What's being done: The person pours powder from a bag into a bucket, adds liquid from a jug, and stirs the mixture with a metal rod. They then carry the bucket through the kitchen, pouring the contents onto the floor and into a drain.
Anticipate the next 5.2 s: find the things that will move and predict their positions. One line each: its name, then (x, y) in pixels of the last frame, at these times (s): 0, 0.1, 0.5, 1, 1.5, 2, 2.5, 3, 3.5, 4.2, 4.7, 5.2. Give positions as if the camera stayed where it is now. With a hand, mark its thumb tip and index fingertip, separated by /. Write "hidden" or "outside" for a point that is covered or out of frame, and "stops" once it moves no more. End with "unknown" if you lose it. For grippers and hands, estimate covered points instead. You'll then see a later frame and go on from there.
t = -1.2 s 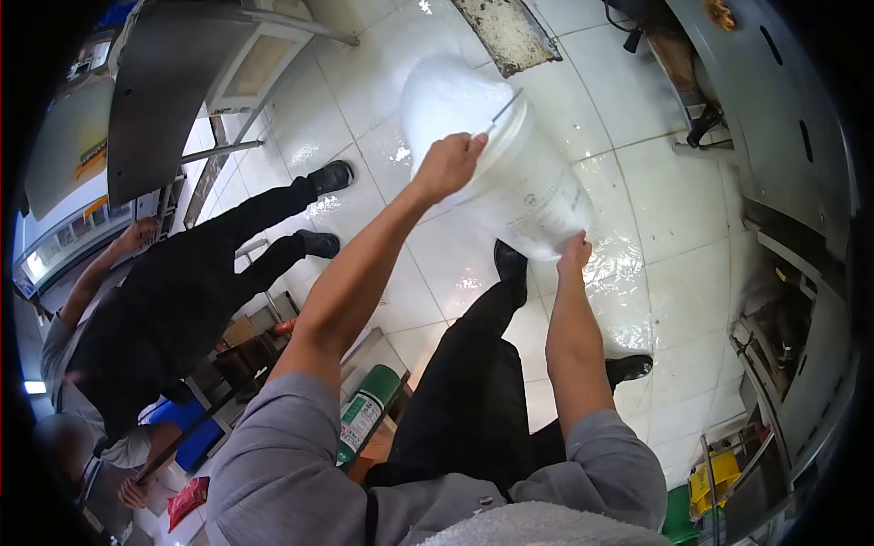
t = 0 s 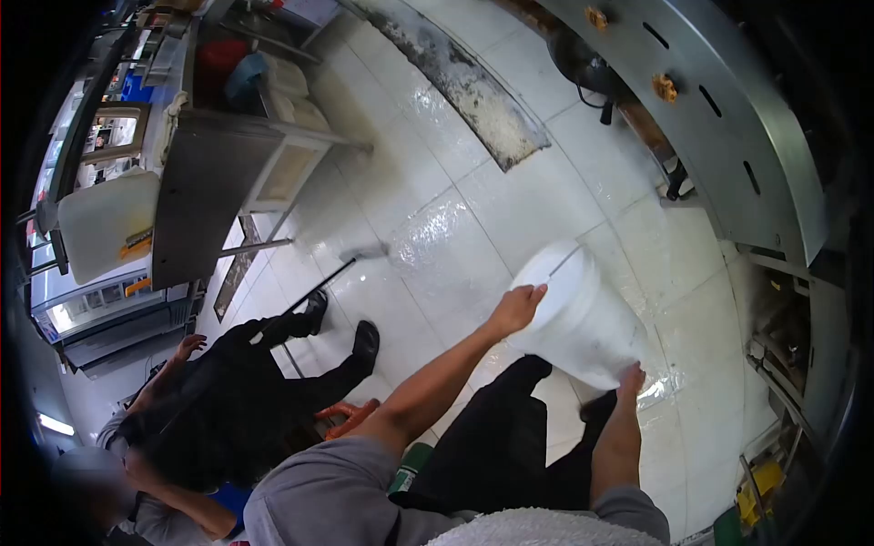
white plastic bucket: (579, 314) (569, 310) (537, 285) (602, 368) (648, 469) (631, 519) (635, 503) (660, 449) (666, 477) (651, 532) (739, 384) (732, 430)
left hand: (544, 283)/(531, 300) (544, 281)/(530, 297) (524, 298)/(508, 313) (634, 454)/(605, 459) (662, 538)/(653, 531) outside outside (678, 538)/(672, 535) (678, 543)/outside (682, 535)/(678, 530) (757, 355)/(747, 346) (753, 435)/(749, 418)
right hand: (637, 356)/(631, 361) (629, 348)/(624, 354) (590, 312)/(584, 316) (618, 370)/(608, 368) (630, 474)/(627, 465) (594, 522)/(593, 512) (606, 510)/(603, 501) (644, 448)/(637, 440) (644, 458)/(638, 459) outside (744, 413)/(737, 423) (720, 457)/(716, 458)

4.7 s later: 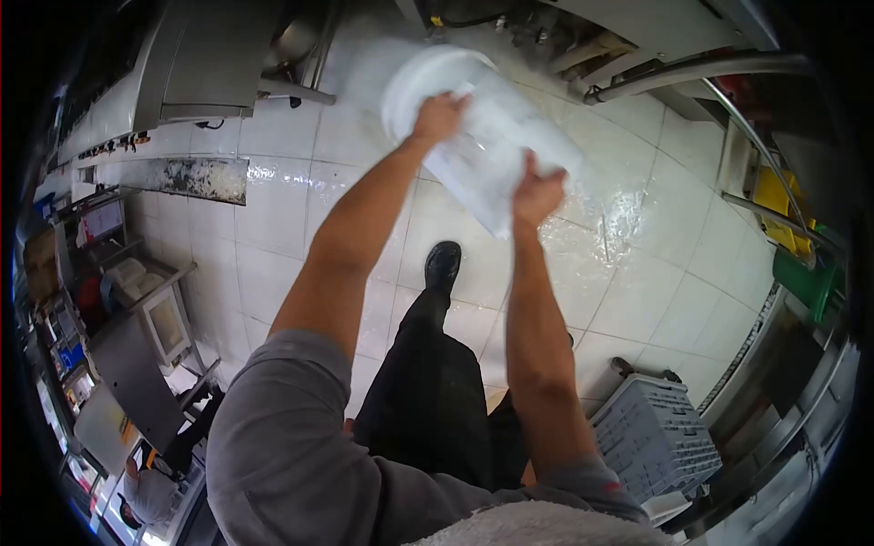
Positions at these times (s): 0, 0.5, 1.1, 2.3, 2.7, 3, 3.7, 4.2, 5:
white plastic bucket: (479, 139) (501, 195) (700, 390) (751, 363) (685, 279) (659, 205) (633, 165) (621, 168) (647, 168)
left hand: (462, 91)/(452, 99) (508, 167)/(481, 156) (778, 400)/(759, 398) (639, 423)/(633, 420) (466, 300)/(468, 300) (472, 304)/(472, 305) (461, 303)/(458, 301) (462, 31)/(464, 39) (486, 59)/(463, 61)
right hand: (533, 154)/(556, 174) (579, 233)/(593, 238) (703, 377)/(697, 380) (780, 333)/(779, 333) (763, 269)/(763, 274) (750, 217)/(751, 229) (713, 165)/(716, 172) (695, 166)/(696, 172) (691, 174)/(692, 178)

